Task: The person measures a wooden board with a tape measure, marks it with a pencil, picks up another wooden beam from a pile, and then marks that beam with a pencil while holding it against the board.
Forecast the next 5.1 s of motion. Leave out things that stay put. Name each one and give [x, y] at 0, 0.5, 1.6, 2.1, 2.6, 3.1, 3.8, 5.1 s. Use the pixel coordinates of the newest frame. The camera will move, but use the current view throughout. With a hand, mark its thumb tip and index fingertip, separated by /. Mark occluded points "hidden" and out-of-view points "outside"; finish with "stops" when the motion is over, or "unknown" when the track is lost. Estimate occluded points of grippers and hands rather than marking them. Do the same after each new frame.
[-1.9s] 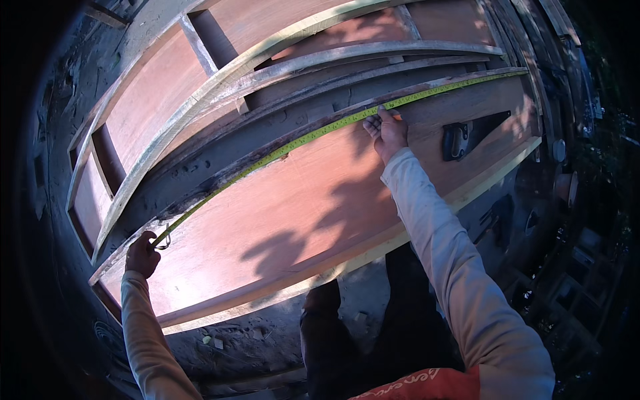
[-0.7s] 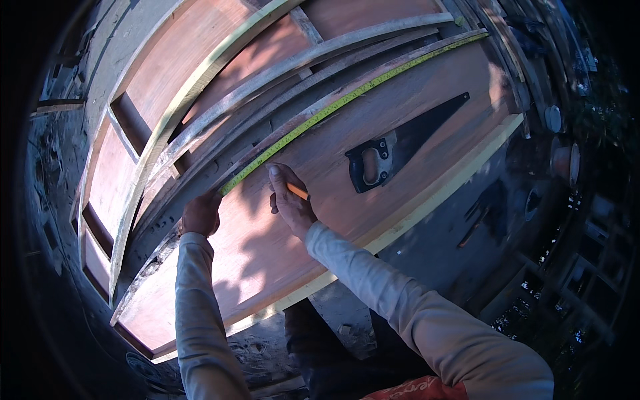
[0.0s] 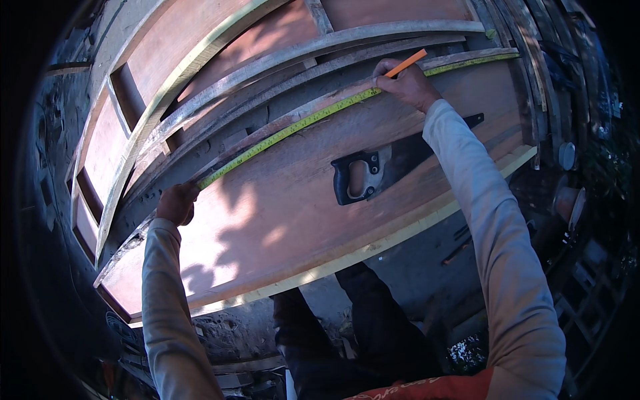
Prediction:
yellow tape measure: [192, 189] [194, 189] [203, 255] [279, 368] [385, 348] [443, 335] [602, 255] [593, 213]
orange carpenter pencil: [404, 65] [403, 68] [473, 274] hidden hidden hidden [615, 260] [589, 205]
left hand: [196, 190]/[193, 193] [198, 193]/[195, 198] [218, 248]/[210, 246] [282, 351]/[273, 327] [395, 332]/[390, 303] [447, 312]/[432, 283] [608, 243]/[602, 238] [568, 268]/[562, 262]
right hand: [375, 81]/[378, 80] [375, 86]/[378, 82] [455, 273]/[450, 281] [433, 362]/[428, 363] [447, 366]/[442, 366] [484, 337]/[480, 337] [614, 266]/[613, 255] [588, 208]/[586, 205]

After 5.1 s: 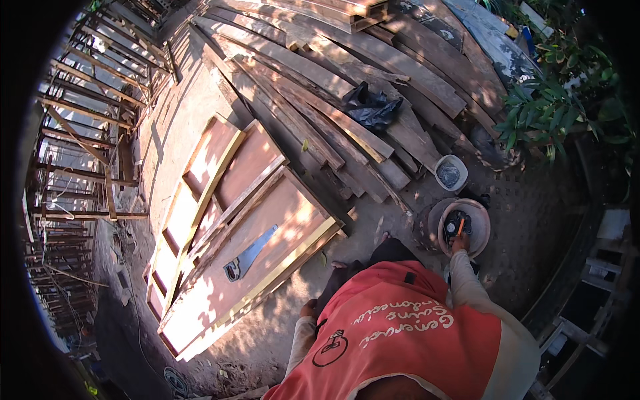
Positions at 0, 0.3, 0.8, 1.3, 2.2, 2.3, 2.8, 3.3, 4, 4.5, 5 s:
orange carpenter pencil: [461, 227] [447, 224] [478, 224] hidden hidden hidden hidden [477, 236] [477, 236] hidden hidden
left hand: [321, 305]/[317, 300] [319, 311]/[317, 309] [349, 329]/[350, 330] [363, 339]/[359, 332] [380, 369]/[386, 363] [383, 372]/[388, 366] [367, 391]/[372, 381] [297, 346]/[303, 343] [398, 247]/[397, 241] [402, 217]/[397, 217] [402, 208]/[399, 211]
right hand: [455, 233]/[455, 229] [440, 240]/[441, 238] [472, 237]/[471, 240] [445, 262]/[445, 261] [397, 263]/[399, 265] [397, 264]/[400, 265] [415, 263]/[415, 266] [407, 277]/[400, 281] [400, 245]/[401, 238] [383, 160]/[390, 145] [382, 156]/[386, 138]

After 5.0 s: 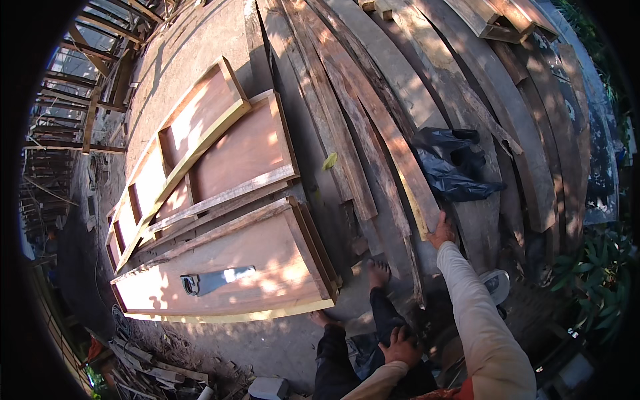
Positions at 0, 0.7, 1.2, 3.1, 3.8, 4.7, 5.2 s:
long reddish wooden plank: [370, 105] [342, 120] [389, 122] [332, 181] stops
weathered narrow wooden beam: [333, 125] [333, 125] [333, 125] [328, 137] [307, 148] [335, 151] [333, 168]
left hand: [422, 345]/[415, 339] [423, 345]/[415, 339] [421, 346]/[412, 341] [417, 358]/[411, 347] [412, 346]/[406, 337] [416, 342]/[408, 331] [416, 339]/[406, 327]
right hand: [427, 234]/[444, 210] [385, 258]/[404, 231] [452, 234]/[458, 206] [392, 227]/[391, 210] [360, 228]/[360, 218] [372, 225]/[385, 216] [357, 243]/[360, 241]

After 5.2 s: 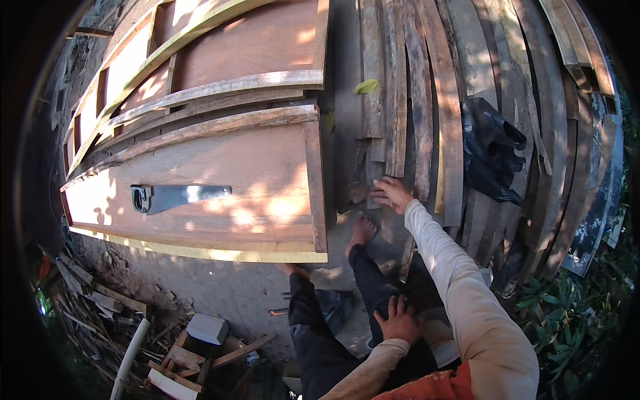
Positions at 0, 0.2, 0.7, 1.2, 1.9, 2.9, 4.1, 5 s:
rough brown wooden beam: [377, 150] [377, 150] [379, 66] [390, 42] [332, 393] [434, 381] outside outside
left hand: [422, 318]/[411, 301] [425, 316]/[414, 300] [422, 318]/[412, 297] [382, 344]/[382, 323] [344, 376]/[369, 360] [498, 363]/[493, 343] unknown
right hand: [377, 182]/[376, 181] [372, 154]/[370, 153] [381, 145]/[378, 149] [456, 281]/[419, 311] outside unknown

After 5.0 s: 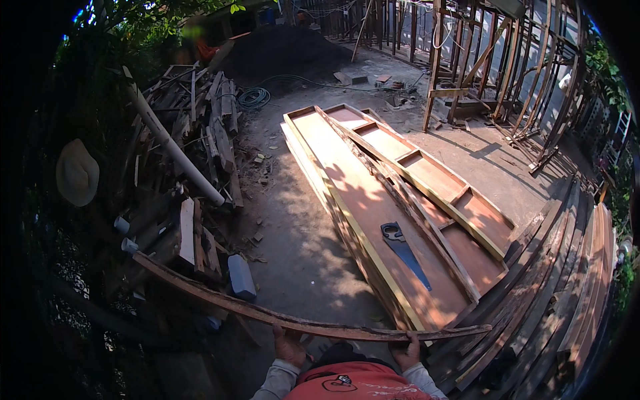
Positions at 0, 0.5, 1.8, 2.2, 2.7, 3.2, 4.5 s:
rough brown wooden beam: [310, 327] [395, 304] [392, 259] [408, 228] [395, 189] [377, 178] [415, 188]
left hand: [272, 322]/[288, 317] [314, 300]/[325, 304] [315, 299]/[299, 290] [327, 282]/[328, 266] [340, 240]/[340, 232] [339, 236]/[335, 228] [370, 271]/[369, 263]
right hand: [406, 332]/[402, 331] [467, 286]/[464, 270] [431, 240]/[429, 215] [418, 188]/[417, 176] unknown

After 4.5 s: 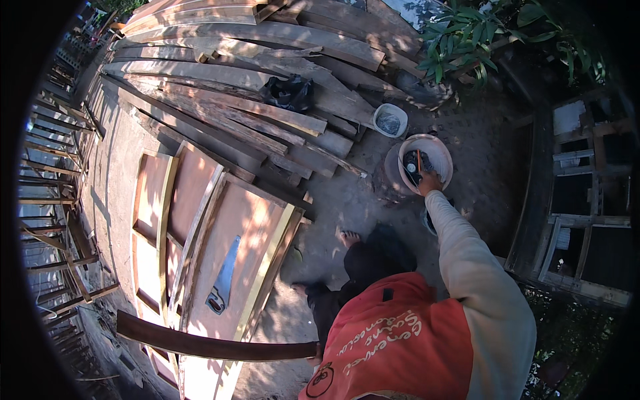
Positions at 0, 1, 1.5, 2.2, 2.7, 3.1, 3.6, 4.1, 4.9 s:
orange carpenter pencil: [419, 161] [453, 173] [348, 259] [281, 313] [253, 333] [278, 371] [305, 374] [276, 354] [223, 266]
rough brown wooden beam: [220, 348] [239, 376] outside outside outside [172, 376] [182, 355] [160, 363] hidden
left hand: [316, 336]/[308, 337] [349, 354]/[345, 356] [316, 386]/[315, 385] outside [226, 396]/[227, 395] [213, 374]/[215, 374] [209, 356]/[204, 358] [261, 354]/[269, 349] [220, 254]/[223, 252]
right hand: [421, 181]/[420, 173] [449, 178]/[453, 173] [347, 270]/[355, 262] [285, 319]/[289, 318] [257, 339]/[261, 338] [278, 377]/[284, 374] [304, 382]/[303, 371] [282, 363]/[283, 357] [362, 271]/[366, 266]

